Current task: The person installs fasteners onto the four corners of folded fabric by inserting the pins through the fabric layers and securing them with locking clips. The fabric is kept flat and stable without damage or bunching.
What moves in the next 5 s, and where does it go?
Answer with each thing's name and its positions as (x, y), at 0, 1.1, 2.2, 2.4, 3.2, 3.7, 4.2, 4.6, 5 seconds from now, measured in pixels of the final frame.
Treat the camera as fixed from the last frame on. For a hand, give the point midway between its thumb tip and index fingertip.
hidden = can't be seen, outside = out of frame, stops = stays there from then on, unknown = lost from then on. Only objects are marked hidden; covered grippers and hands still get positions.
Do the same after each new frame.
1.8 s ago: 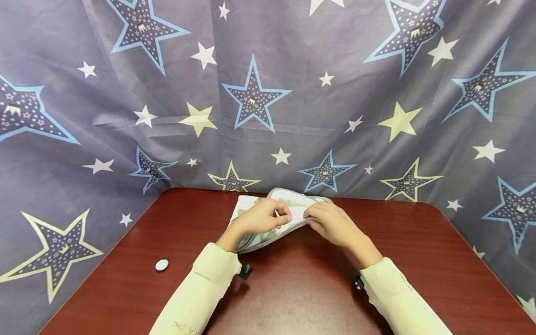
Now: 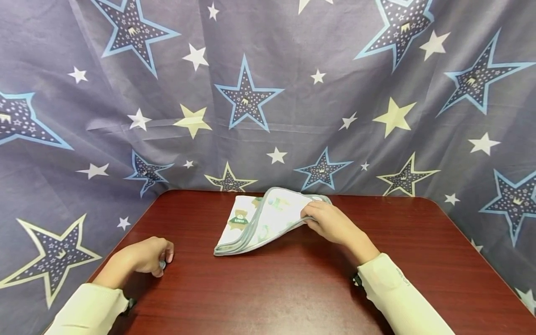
round pale blue fastener: (162, 264) hidden hidden hidden (294, 208) (298, 206) (299, 207) (299, 209) (300, 211)
left hand: (158, 267) (226, 207) (269, 208) (272, 208) (288, 202) (292, 202) (291, 204) (290, 207) (289, 208)

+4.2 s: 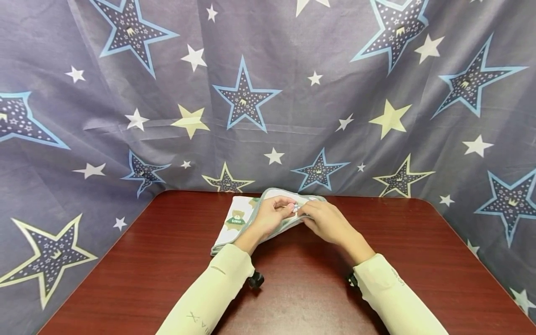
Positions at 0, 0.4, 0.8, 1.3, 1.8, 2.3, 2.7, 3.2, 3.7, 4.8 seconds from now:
folded white bear-print fabric: (273, 230) (273, 229) (275, 230) (277, 217) (276, 223) (278, 227) (279, 229) stops
round pale blue fastener: (296, 207) (296, 210) (297, 212) (301, 227) (306, 244) stops
left hand: (288, 204) (287, 207) (287, 209) (273, 237) (270, 254) (268, 249) (255, 213) (252, 208) (256, 213) (273, 215)
right hand: (294, 218) (294, 216) (294, 217) (299, 224) (314, 246) (311, 257) (300, 218) (284, 196) (284, 200) (292, 199)

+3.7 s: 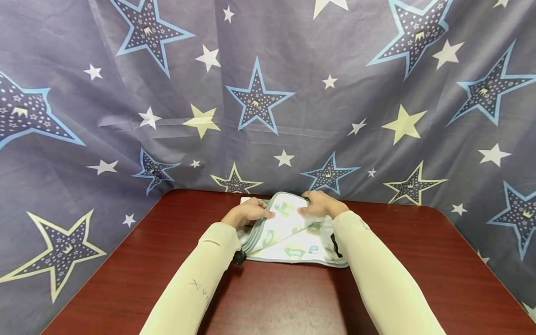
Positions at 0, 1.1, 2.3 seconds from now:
left hand: (265, 215) (283, 217) (280, 218)
right hand: (293, 202) (301, 202) (314, 206)

